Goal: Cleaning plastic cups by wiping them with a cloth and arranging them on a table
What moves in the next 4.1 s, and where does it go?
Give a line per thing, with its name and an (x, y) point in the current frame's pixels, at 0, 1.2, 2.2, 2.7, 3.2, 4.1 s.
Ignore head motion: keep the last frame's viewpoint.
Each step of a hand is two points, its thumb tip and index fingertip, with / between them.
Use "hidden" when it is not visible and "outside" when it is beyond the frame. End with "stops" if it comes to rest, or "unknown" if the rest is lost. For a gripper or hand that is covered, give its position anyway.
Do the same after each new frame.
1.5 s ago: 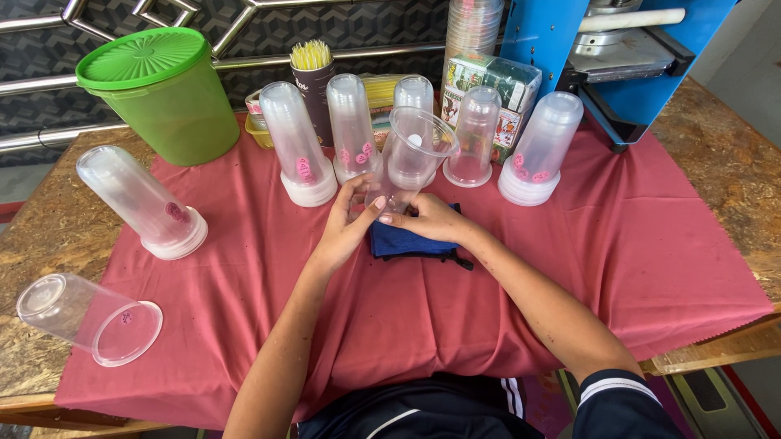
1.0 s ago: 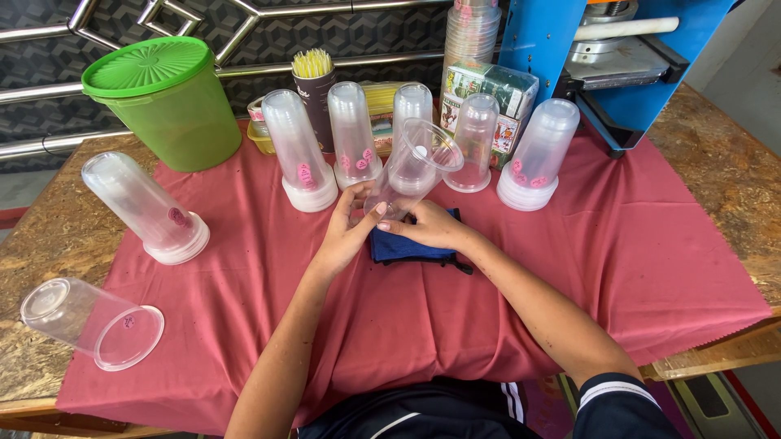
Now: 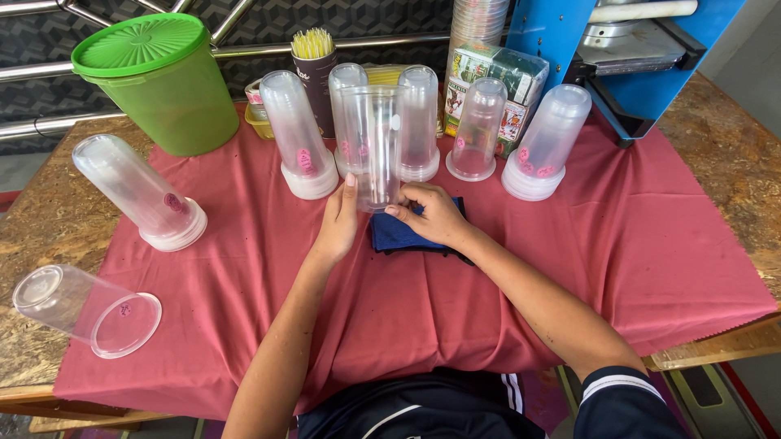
clear plastic cup with pink sticker: (372, 146) (399, 158) (399, 146) (398, 186) (399, 178) (397, 178)
stack of clear plastic cups: (139, 193) (139, 193) (139, 193) (139, 193) (139, 193) (159, 147)
left hand: (358, 170)/(382, 171) (362, 174)/(379, 173) (384, 196)/(376, 164) (381, 190)/(381, 171) (281, 157)/(231, 137) (183, 167)/(176, 161)
right hand: (386, 208)/(401, 210) (378, 221)/(391, 222) (387, 196)/(397, 179) (419, 177)/(428, 124) (419, 162)/(391, 166) (416, 163)/(389, 167)

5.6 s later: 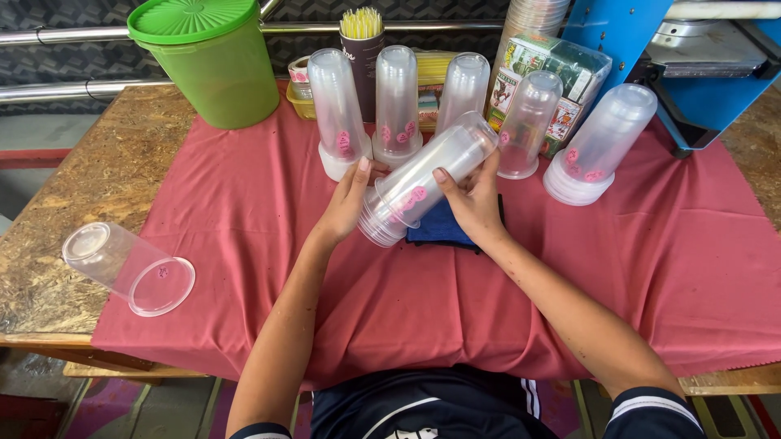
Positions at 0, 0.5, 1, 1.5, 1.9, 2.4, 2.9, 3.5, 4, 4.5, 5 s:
left hand: (367, 157)/(392, 166) (372, 161)/(394, 174) (371, 163)/(395, 175) (375, 162)/(399, 176) (378, 162)/(398, 175) (378, 162)/(401, 183) (388, 179)/(391, 195) (376, 173)/(378, 194) (384, 178)/(380, 198) (378, 174)/(376, 199) (375, 172)/(378, 193)
right hand: (441, 169)/(480, 133) (434, 174)/(476, 141) (425, 180)/(474, 147) (424, 181)/(473, 149) (423, 182)/(473, 149) (424, 182)/(465, 147) (421, 182)/(456, 147) (425, 188)/(442, 166) (424, 185)/(448, 163) (425, 185)/(448, 157) (426, 184)/(447, 151)

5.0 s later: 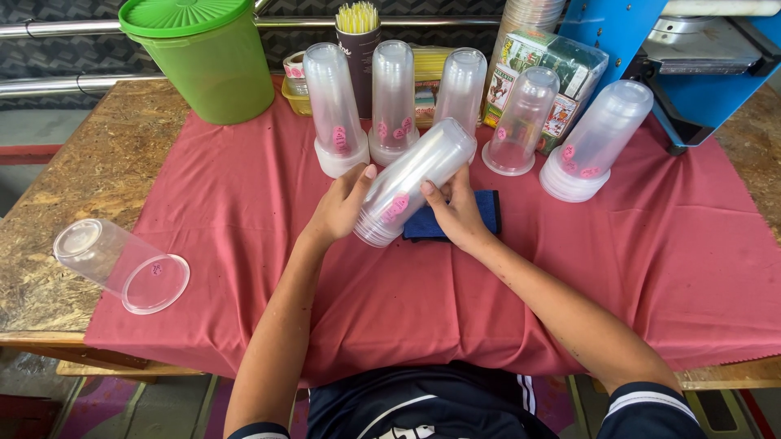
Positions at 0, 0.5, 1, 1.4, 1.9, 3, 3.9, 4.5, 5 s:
stack of clear plastic cups: (414, 182) (217, 100) (207, 126) (222, 130) (205, 134) stops
stack of clear plastic cups: (459, 102) (459, 102) (459, 102) (459, 102) (459, 102) (461, 105) (465, 104) (412, 131) (438, 148)
left hand: (372, 169)/(375, 191) (229, 143)/(232, 134) (224, 144)/(195, 165) (238, 146)/(206, 166) (222, 155)/(189, 165) (276, 147)/(227, 120) (342, 159)/(303, 121) (417, 205)/(378, 153) (419, 212)/(381, 148)
right hand: (424, 182)/(444, 149) (433, 183)/(431, 161) (432, 179)/(427, 162) (428, 180)/(426, 163) (426, 179)/(424, 162) (436, 154)/(482, 108) (445, 132)/(472, 119) (403, 166)/(421, 127) (408, 138)/(434, 121)

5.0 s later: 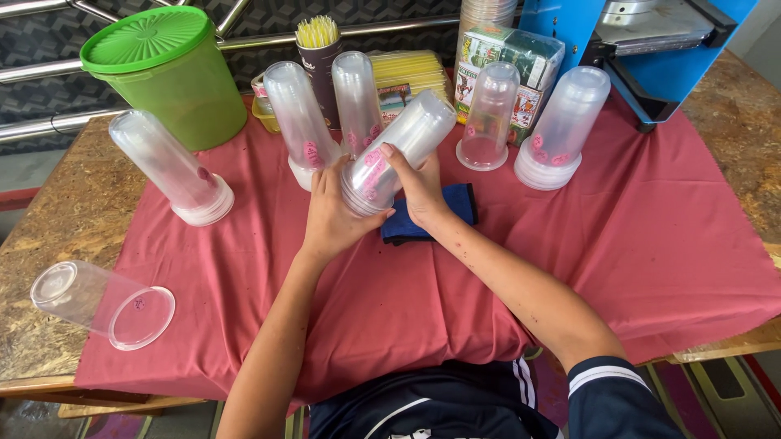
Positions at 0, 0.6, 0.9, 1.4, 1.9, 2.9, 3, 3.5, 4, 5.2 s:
stack of clear plastic cups: (397, 152) (390, 151) (387, 163) (382, 183) (331, 138) (341, 133) (357, 139) (382, 147) (441, 107) (417, 111)
clear plastic cup with pink sticker: hidden hidden (389, 150) (433, 110) (447, 123) hidden hidden hidden (356, 165) (347, 169)
left hand: (394, 216)/(348, 157) (388, 220)/(347, 150) (376, 219)/(352, 159) (333, 206)/(358, 185) (325, 208)/(330, 168) (363, 209)/(338, 149) (380, 214)/(350, 150) (386, 211)/(363, 159) (370, 192)/(319, 153) (372, 191)/(314, 162)
right hand: (372, 144)/(397, 125) (373, 144)/(391, 126) (375, 148)/(384, 129) (438, 102)/(407, 96) (428, 102)/(467, 88) (401, 138)/(384, 130) (411, 147)/(392, 133) (390, 164)/(387, 145) (419, 132)/(459, 109) (407, 159)/(408, 143)

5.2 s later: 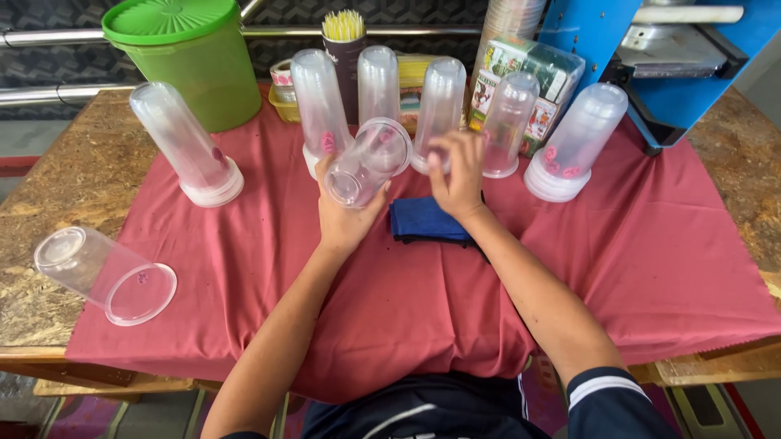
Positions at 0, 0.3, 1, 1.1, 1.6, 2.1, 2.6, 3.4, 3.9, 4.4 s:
clear plastic cup with pink sticker: (369, 162) (382, 165) (376, 191) (374, 192) (382, 198) (380, 195) (392, 212) (400, 210) (395, 211) (393, 205)
folded blue cloth: (431, 219) (431, 219) (431, 219) (431, 219) (437, 221) (439, 208) (440, 202) (430, 231) (435, 217) (418, 256)
left hand: (391, 186)/(337, 152) (393, 187)/(354, 158) (372, 172)/(369, 152) (365, 175)/(375, 164) (364, 165)/(402, 179) (356, 163)/(391, 182) (368, 171)/(409, 188) (381, 175)/(411, 189) (390, 181)/(402, 182) (392, 176)/(396, 176)
right hand: (429, 158)/(431, 142) (406, 190)/(409, 175) (395, 210)/(402, 160) (396, 209)/(399, 161) (418, 249)/(415, 211) (441, 229)/(427, 191) (435, 225)/(442, 178) (429, 241)/(421, 212) (428, 231)/(430, 195) (424, 256)/(405, 239)

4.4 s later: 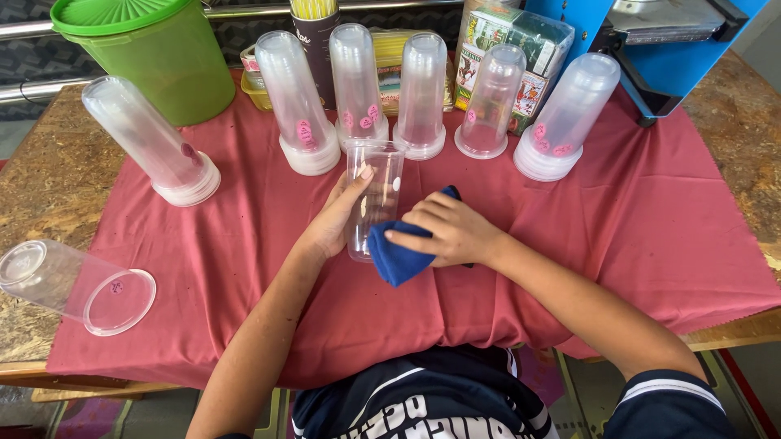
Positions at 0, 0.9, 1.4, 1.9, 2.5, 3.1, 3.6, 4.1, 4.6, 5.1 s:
clear plastic cup with pink sticker: (373, 199) (381, 213) (367, 205) (370, 212) (371, 211) (366, 208) (358, 201) (373, 214) (363, 209) (360, 202)
folded blue cloth: (402, 251) (423, 196) (409, 222) (420, 202) (415, 207) (408, 223) (404, 235) (429, 191) (408, 221) (406, 229)
left hand: (369, 168)/(376, 167) (368, 162)/(397, 181) (337, 155)/(379, 172) (348, 156)/(390, 175) (350, 156)/(382, 177) (347, 156)/(375, 174) (319, 153)/(365, 160) (358, 167)/(376, 181) (331, 155)/(375, 172) (335, 155)/(368, 162)
right hand: (406, 253)/(386, 236) (416, 209)/(421, 173) (406, 233)/(402, 200) (413, 223)/(413, 178) (413, 222)/(408, 186) (408, 232)/(400, 199) (405, 246)/(393, 212) (424, 211)/(426, 168) (410, 232)/(401, 198) (405, 241)/(396, 206)

